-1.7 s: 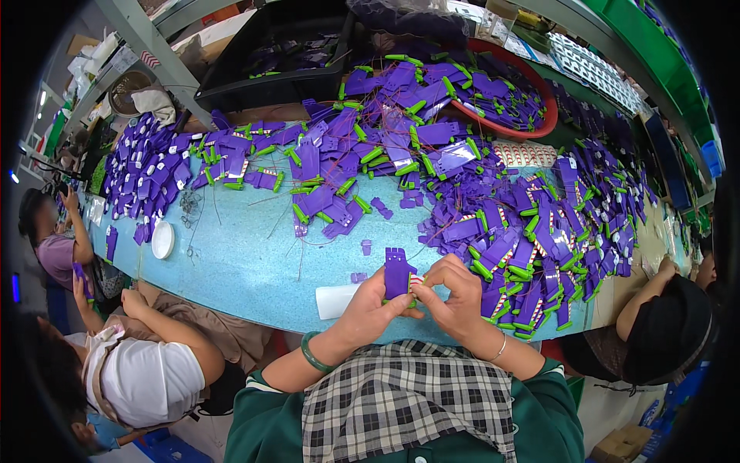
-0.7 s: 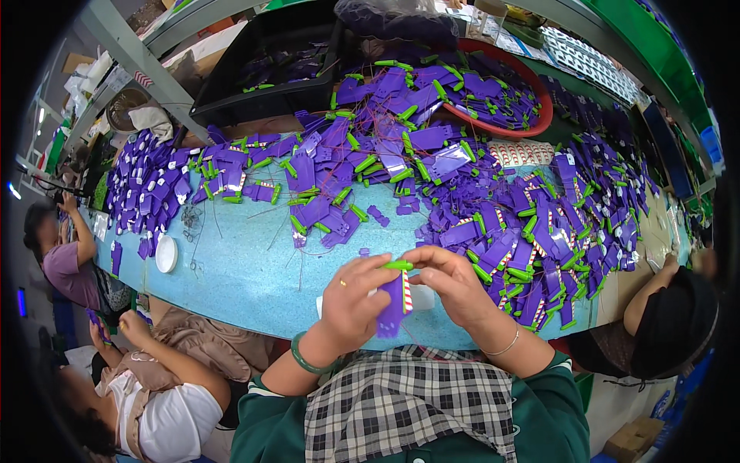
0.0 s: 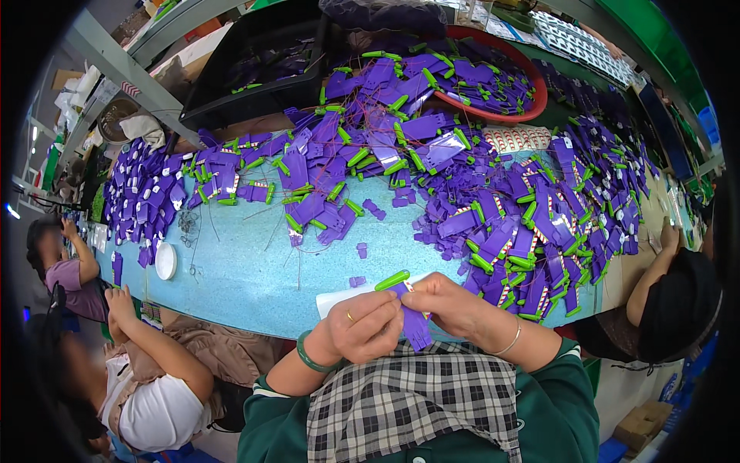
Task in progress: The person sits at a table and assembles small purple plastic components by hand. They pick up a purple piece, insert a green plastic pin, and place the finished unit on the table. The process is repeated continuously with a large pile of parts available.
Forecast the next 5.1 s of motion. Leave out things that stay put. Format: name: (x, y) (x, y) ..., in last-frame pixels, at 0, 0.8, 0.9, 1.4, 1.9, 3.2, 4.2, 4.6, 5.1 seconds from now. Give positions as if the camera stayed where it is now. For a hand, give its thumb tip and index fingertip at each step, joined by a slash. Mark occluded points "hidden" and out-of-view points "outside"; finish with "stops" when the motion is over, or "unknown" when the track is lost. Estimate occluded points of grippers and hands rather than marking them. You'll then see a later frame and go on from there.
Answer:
purple plastic piece with green bar: (408, 313) (457, 250) (446, 260) (423, 263) (419, 286) (269, 278) (402, 298) (509, 252) hidden
blank white backing strip: (345, 301) (345, 301) (345, 301) (345, 301) (345, 301) (345, 301) (345, 301) (345, 301) (366, 311)
small green plastic pin: hidden hidden hidden (386, 263) (390, 280) hidden hidden hidden hidden
left hand: (395, 316)/(397, 320) (400, 189)/(388, 181) (396, 188)/(384, 179) (395, 272)/(394, 259) (393, 292)/(394, 279) (270, 267)/(276, 262) (414, 300)/(410, 303) (373, 251)/(362, 244) (325, 236)/(324, 225)
right hand: (401, 298)/(404, 318) (456, 264)/(451, 252) (449, 271)/(445, 262) (436, 276)/(430, 245) (439, 298)/(418, 278) (374, 249)/(378, 245) (406, 290)/(417, 286) (515, 215)/(519, 215) (422, 301)/(412, 290)

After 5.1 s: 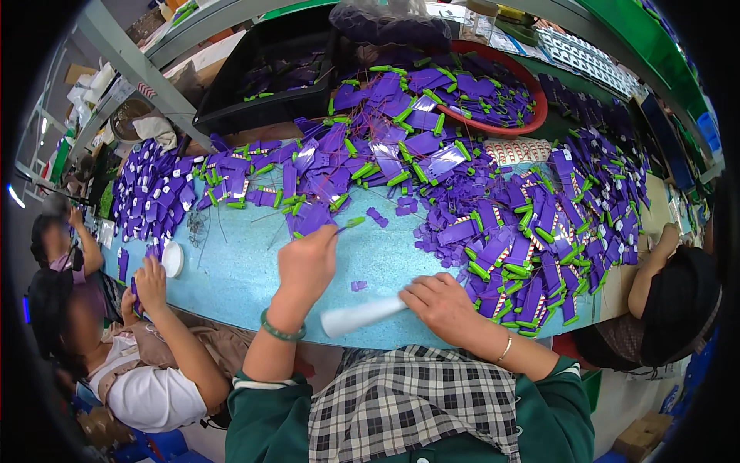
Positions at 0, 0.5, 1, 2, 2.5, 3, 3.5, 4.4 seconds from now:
purple plastic piece with green bar: (338, 230) (236, 245) (280, 218) (313, 250) (389, 271) (359, 297) (361, 302) (330, 301)
blank white backing strip: (365, 314) (518, 355) hidden hidden hidden hidden hidden hidden
strip of red-and-white stickers: (518, 150) (518, 150) (518, 150) (509, 153) (485, 263) (429, 303) (419, 305) (389, 295)
left hand: (328, 242)/(328, 231) (237, 236)/(236, 226) (278, 208)/(282, 209) (308, 243)/(314, 240) (396, 272)/(406, 265) (383, 296)/(383, 291) (386, 306)/(386, 298) (356, 300)/(354, 303)
right hand: (420, 307)/(411, 296) (526, 368)/(521, 366) (509, 398)/(515, 393) (515, 162)/(509, 158) (474, 274)/(464, 259) (396, 301)/(401, 282) (393, 310)/(390, 302) (485, 300)/(492, 293)

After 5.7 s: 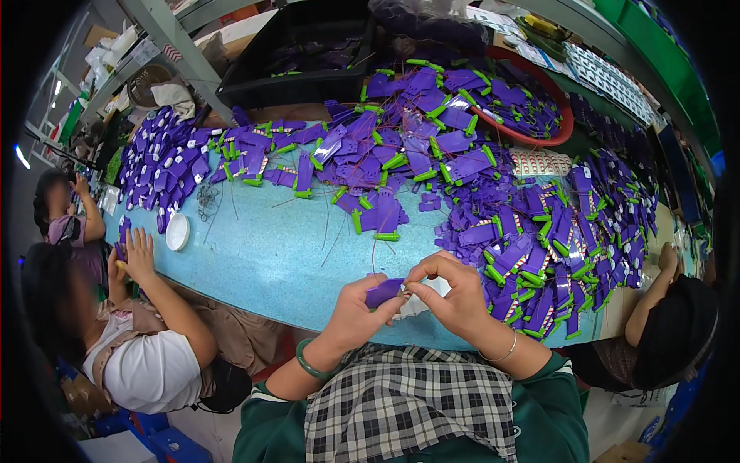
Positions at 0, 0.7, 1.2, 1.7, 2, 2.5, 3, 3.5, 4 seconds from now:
purple plastic piece with green bar: (384, 293) (394, 273) (397, 275) (397, 279) (399, 284) (404, 292) (402, 291) (415, 304) (401, 287)
red-and-white teeth sticker: (406, 287) (420, 276) (415, 283) (415, 285) (418, 289) (419, 296) (418, 292) (406, 308) (411, 287)
left hand: (399, 299)/(399, 293) (395, 274)/(405, 258) (396, 285)/(406, 263) (403, 298)/(410, 269) (413, 303)/(419, 284) (415, 307)/(422, 293) (404, 296)/(421, 292) (421, 297)/(414, 329) (400, 291)/(405, 273)
right hand: (414, 285)/(416, 271) (417, 287)/(422, 284) (411, 290)/(418, 285) (410, 292)/(419, 287) (416, 292)/(426, 294) (420, 299)/(431, 301) (406, 307)/(416, 269) (411, 289)/(403, 296) (426, 311)/(425, 299)

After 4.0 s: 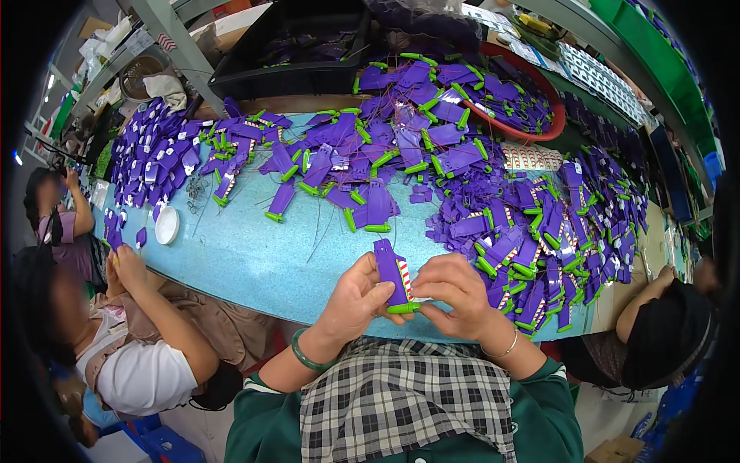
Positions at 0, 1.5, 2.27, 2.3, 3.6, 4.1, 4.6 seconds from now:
purple plastic piece with green bar: (393, 278) (393, 281) (376, 293) (375, 289) (398, 282) (395, 283) (389, 280)
red-and-white teeth sticker: hidden hidden (477, 239) (466, 247) (420, 284) (423, 283) (411, 282)
left hand: (392, 282)/(396, 264) (395, 287)/(396, 272) (378, 293)/(387, 280) (376, 290)/(385, 277) (410, 289)/(416, 283) (416, 295)/(416, 294) (407, 287)/(410, 284)
right hand: (419, 302)/(418, 289) (412, 301)/(420, 295) (493, 243)/(502, 242) (486, 251)/(496, 249) (428, 290)/(436, 285) (430, 278)/(438, 273) (420, 283)/(423, 279)

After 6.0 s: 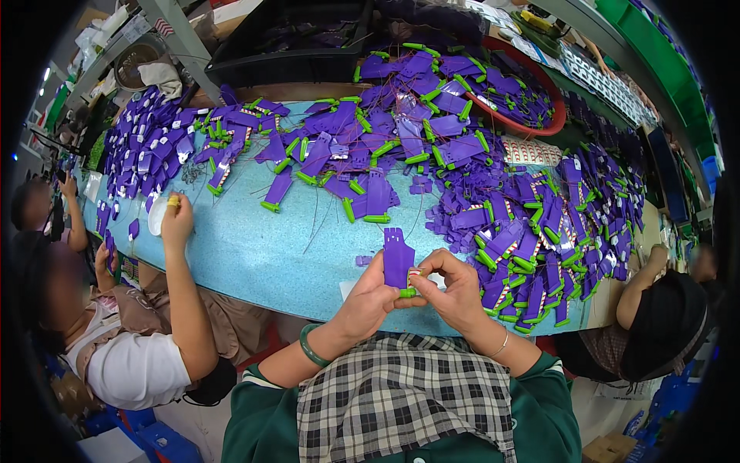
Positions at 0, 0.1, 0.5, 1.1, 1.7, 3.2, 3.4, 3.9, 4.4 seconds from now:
purple plastic piece with green bar: (399, 262) (398, 262) (399, 265) (400, 268) (407, 278) (413, 314) (413, 319) (397, 272) (416, 286)
red-and-white teeth sticker: (414, 274) (413, 274) (414, 275) (414, 278) hidden (428, 311) (429, 317) (411, 274) (430, 288)
left hand: (399, 289)/(405, 246) (401, 291)/(406, 247) (407, 291)/(412, 261) (412, 287)/(417, 269) (411, 290)/(421, 280) (397, 319)/(406, 326) (397, 323)/(403, 326) (394, 278)/(390, 270) (415, 290)/(410, 281)
right hand: (413, 280)/(419, 275) (413, 280)/(419, 276) (412, 280)/(420, 278) (413, 277)/(422, 281) (412, 283)/(424, 270) (402, 284)/(411, 300) (405, 296)/(406, 318) (435, 291)/(430, 280) (421, 313)/(417, 293)

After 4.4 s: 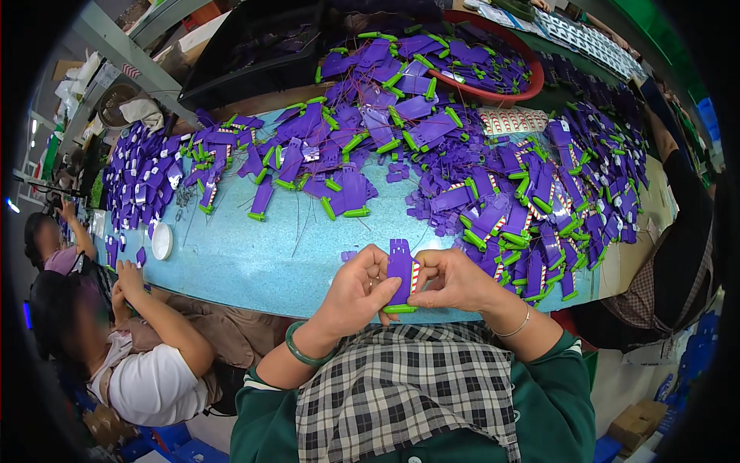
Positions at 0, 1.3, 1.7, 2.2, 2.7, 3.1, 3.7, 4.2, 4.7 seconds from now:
purple plastic piece with green bar: (401, 275) (503, 217) (471, 247) (454, 247) (401, 244) (412, 257) (379, 279) (328, 260) (319, 250)
small green plastic pin: hidden hidden hidden hidden (395, 268) (381, 253) hidden hidden hidden
left hand: (398, 279)/(393, 271) (403, 170)/(401, 164) (403, 160)/(398, 157) (403, 169)/(402, 157) (395, 275)/(394, 257) (386, 264)/(385, 250) (389, 289)/(393, 278) (334, 275)/(333, 265) (317, 241)/(326, 235)
right hand: (409, 302)/(405, 282) (502, 232)/(500, 213) (470, 261)/(466, 233) (458, 264)/(453, 235) (415, 261)/(400, 253) (429, 267)/(420, 244) (403, 302)/(392, 277) (419, 232)/(424, 226) (428, 212)/(429, 204)

